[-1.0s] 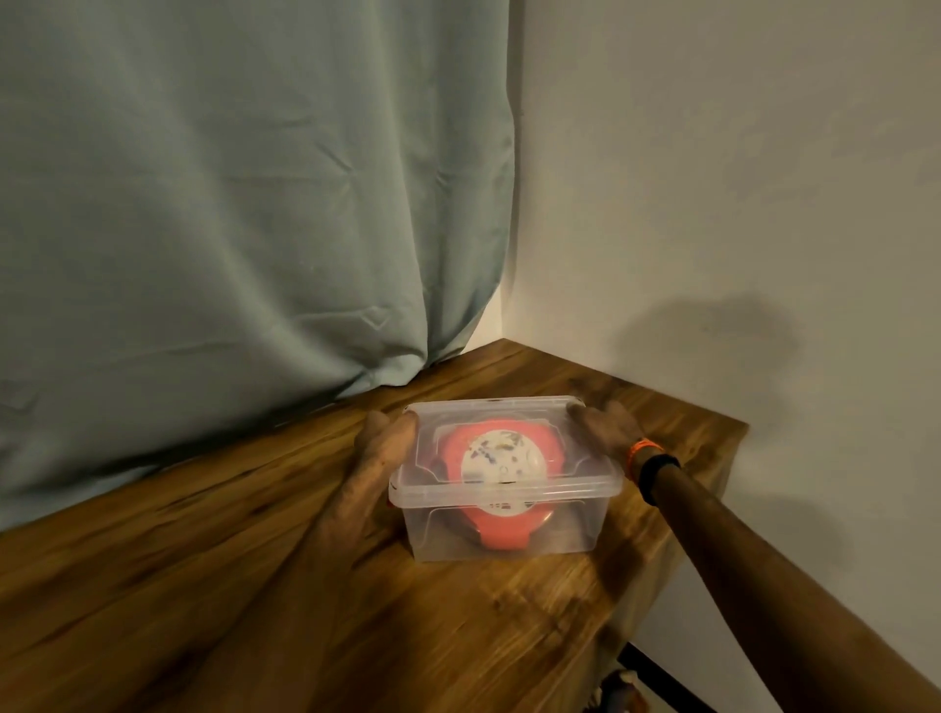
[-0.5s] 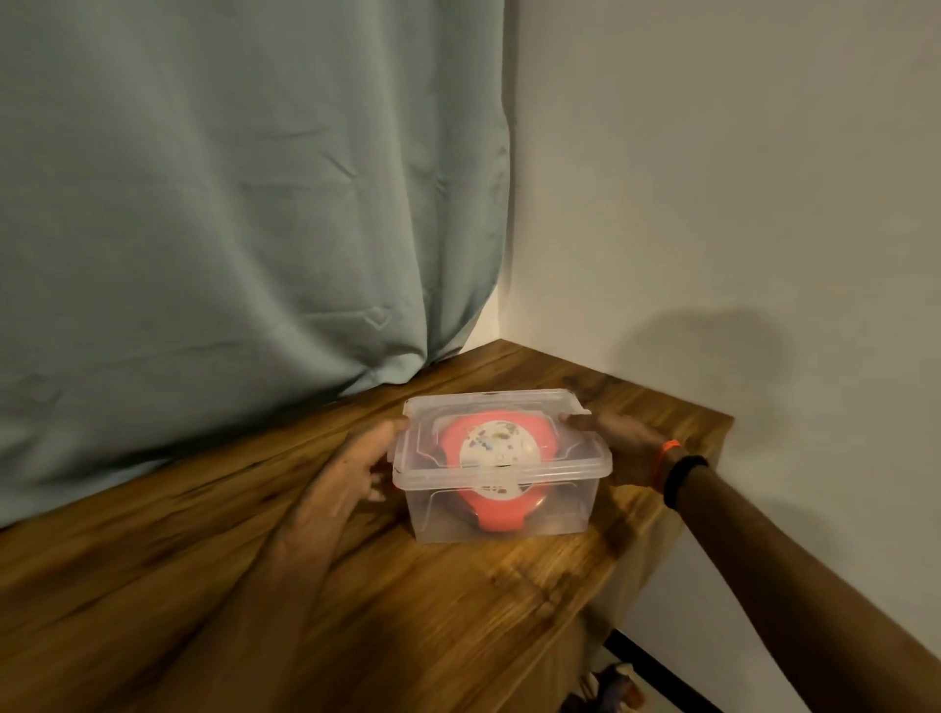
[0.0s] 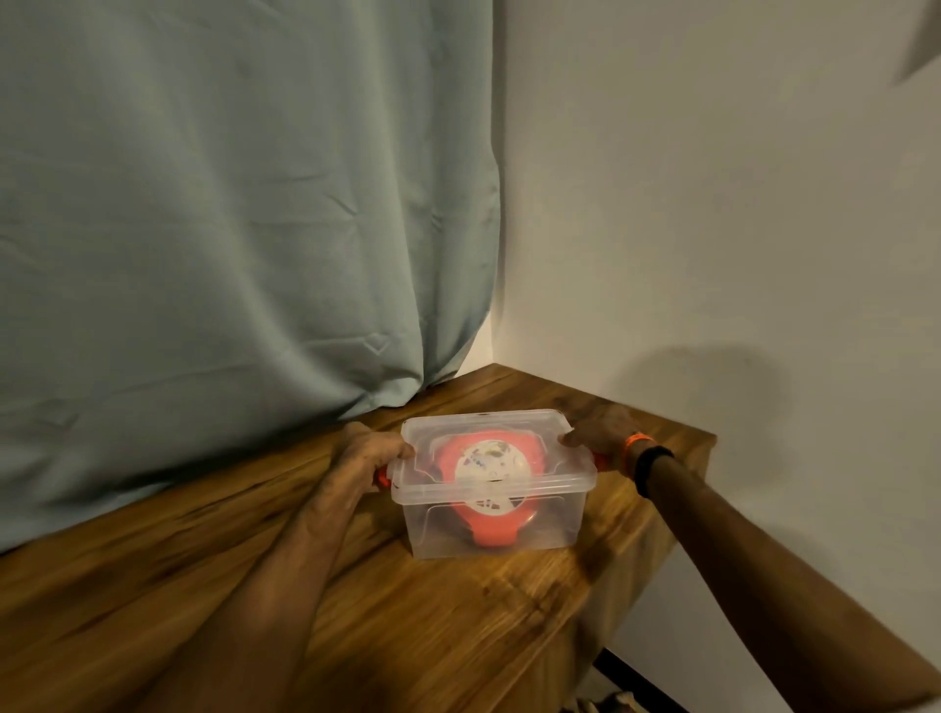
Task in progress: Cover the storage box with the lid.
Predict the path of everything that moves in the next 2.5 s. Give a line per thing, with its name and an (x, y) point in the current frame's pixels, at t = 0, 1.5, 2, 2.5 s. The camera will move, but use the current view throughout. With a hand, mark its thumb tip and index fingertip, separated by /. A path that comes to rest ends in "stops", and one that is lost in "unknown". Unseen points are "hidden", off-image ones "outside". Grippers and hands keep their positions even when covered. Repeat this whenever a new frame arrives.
clear plastic storage box with red latches: (494, 504) (547, 422) (574, 398) (597, 377)
clear plastic lid: (493, 454) (551, 397) (578, 373) (601, 351)
left hand: (412, 454)/(380, 444) (507, 417)/(533, 396) unknown
right hand: (555, 447)/(564, 440) (536, 419)/(553, 395) unknown

